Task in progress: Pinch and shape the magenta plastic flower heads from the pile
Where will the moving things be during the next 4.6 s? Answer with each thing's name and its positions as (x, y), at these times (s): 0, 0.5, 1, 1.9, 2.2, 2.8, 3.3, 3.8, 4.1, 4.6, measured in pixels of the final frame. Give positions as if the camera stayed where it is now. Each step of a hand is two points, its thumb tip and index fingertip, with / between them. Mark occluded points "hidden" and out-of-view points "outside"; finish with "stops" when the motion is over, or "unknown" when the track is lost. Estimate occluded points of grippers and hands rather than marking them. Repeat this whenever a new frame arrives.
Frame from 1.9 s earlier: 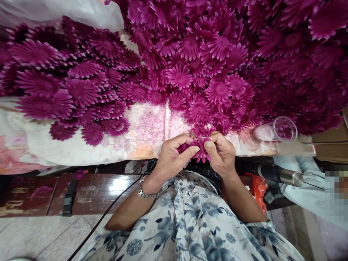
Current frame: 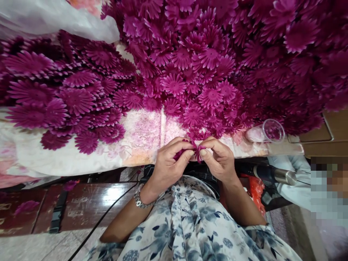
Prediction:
stack of magenta plastic flower heads: (194, 149) (197, 149) (197, 152) (196, 152) (197, 148) (192, 148) (201, 146) (196, 146) stops
left hand: (190, 149)/(193, 151) (197, 149)/(195, 158) (200, 154)/(196, 163) (197, 151)/(192, 162) (195, 148)/(192, 159) (197, 149)/(194, 159) (196, 147)/(195, 155) (192, 144)/(192, 151) (193, 144)/(194, 149) (193, 146)/(192, 154)
right hand: (202, 151)/(201, 153) (204, 149)/(202, 149) (201, 148)/(203, 155) (199, 148)/(203, 161) (197, 144)/(202, 157) (198, 146)/(203, 157) (271, 135)/(267, 127) (257, 140)/(265, 138) (252, 139)/(261, 140) (241, 145)/(242, 147)

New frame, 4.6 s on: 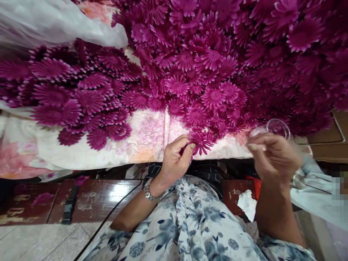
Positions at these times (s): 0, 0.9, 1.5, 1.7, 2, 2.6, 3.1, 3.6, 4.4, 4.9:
stack of magenta plastic flower heads: (200, 144) (195, 150) (174, 154) (171, 158) (185, 156) (185, 159) (180, 147) (182, 124) (175, 146) (179, 144)
single magenta plastic flower head: hidden (203, 151) (202, 146) (200, 145) (198, 148) (199, 150) (233, 133) hidden hidden hidden
left hand: (195, 144)/(194, 152) (190, 152)/(198, 146) (187, 152)/(189, 147) (185, 153)/(189, 152) (199, 156)/(197, 155) (190, 152)/(191, 157) (182, 142)/(177, 147) (190, 116)/(191, 118) (179, 143)/(173, 135) (184, 149)/(183, 136)
right hand: (243, 145)/(244, 147) (211, 148)/(208, 152) (213, 147)/(212, 153) (211, 147)/(209, 153) (206, 151)/(205, 156) (213, 148)/(210, 153) (245, 133)/(240, 134) (231, 105)/(228, 97) (192, 143)/(189, 138) (184, 145)/(185, 144)

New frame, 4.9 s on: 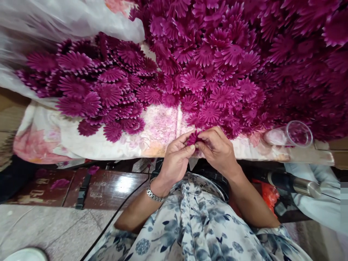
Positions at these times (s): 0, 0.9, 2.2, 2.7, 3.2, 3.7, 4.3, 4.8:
stack of magenta plastic flower heads: (193, 141) (192, 141) (184, 139) (184, 139) (187, 138) (184, 141) (186, 139) (187, 137)
left hand: (200, 146)/(197, 133) (194, 141)/(193, 133) (185, 139)/(186, 128) (184, 138)/(184, 127) (188, 136)/(189, 126) (183, 138)/(184, 127) (190, 139)/(191, 126) (187, 135)/(184, 123)
right hand: (198, 141)/(198, 140) (216, 118)/(216, 104) (193, 131)/(193, 126) (217, 101)/(215, 96) (188, 138)/(187, 142) (206, 112)/(205, 116) (188, 139)/(187, 141) (227, 97)/(229, 82)

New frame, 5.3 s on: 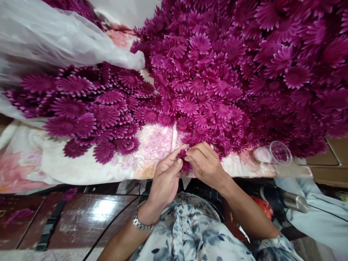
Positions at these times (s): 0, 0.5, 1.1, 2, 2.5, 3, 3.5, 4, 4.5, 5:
stack of magenta plastic flower heads: (185, 160) (187, 160) (189, 160) (190, 159) (192, 162) (192, 160) (192, 163) (191, 162) (189, 162) (192, 160)
left hand: (187, 158)/(186, 147) (192, 161)/(189, 145) (187, 161)/(189, 148) (187, 158)/(187, 146) (195, 162)/(194, 149) (192, 160)/(192, 147) (193, 163)/(191, 149) (193, 161)/(194, 149) (189, 162)/(188, 149) (190, 159)/(187, 152)
right hand: (187, 157)/(186, 159) (191, 157)/(188, 159) (207, 148)/(207, 143) (237, 133)/(236, 127) (199, 155)/(198, 157) (203, 154)/(204, 151) (221, 144)/(220, 146) (193, 163)/(194, 161) (225, 142)/(224, 143) (228, 149)/(225, 145)

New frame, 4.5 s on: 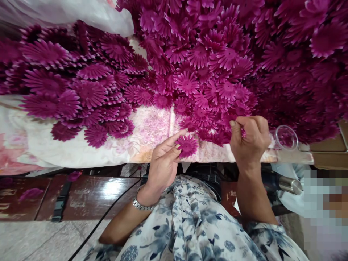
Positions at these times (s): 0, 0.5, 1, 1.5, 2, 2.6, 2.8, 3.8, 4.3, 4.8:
stack of magenta plastic flower heads: (187, 146) (189, 144) (191, 146) (191, 150) (187, 145) (191, 149) (189, 148) (193, 143) (201, 147) (207, 150)
left hand: (187, 146)/(186, 132) (187, 143)/(185, 135) (194, 150)/(194, 139) (194, 152)/(192, 139) (191, 149)/(188, 137) (191, 152)/(192, 142) (189, 151)/(189, 140) (193, 146)/(193, 138) (194, 149)/(192, 148) (199, 148)/(201, 142)
right hand: (227, 125)/(226, 126) (230, 133)/(227, 128) (192, 152)/(195, 146) (195, 147)/(192, 149) (230, 126)/(231, 121) (195, 147)/(193, 149) (222, 134)/(219, 135) (202, 145)/(199, 138) (199, 157)/(202, 148) (213, 145)/(212, 151)

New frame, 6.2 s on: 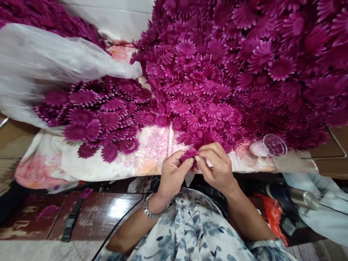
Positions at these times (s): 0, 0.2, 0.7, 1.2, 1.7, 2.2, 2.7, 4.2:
small stack of magenta plastic flower heads: hidden hidden (194, 153) (189, 155) (187, 160) (186, 166) (188, 167) (183, 167)
left hand: (195, 158)/(192, 160) (194, 154)/(192, 159) (202, 155)/(199, 154) (197, 155)/(197, 158) (195, 158)/(191, 163) (193, 158)/(189, 170) (190, 167)/(191, 175) (188, 163)/(182, 175)
right hand: (199, 154)/(198, 156) (221, 137)/(221, 141) (213, 145)/(212, 149) (219, 140)/(220, 132) (196, 162)/(194, 160) (195, 164)/(193, 163) (194, 165)/(193, 167) (191, 165)/(190, 164)

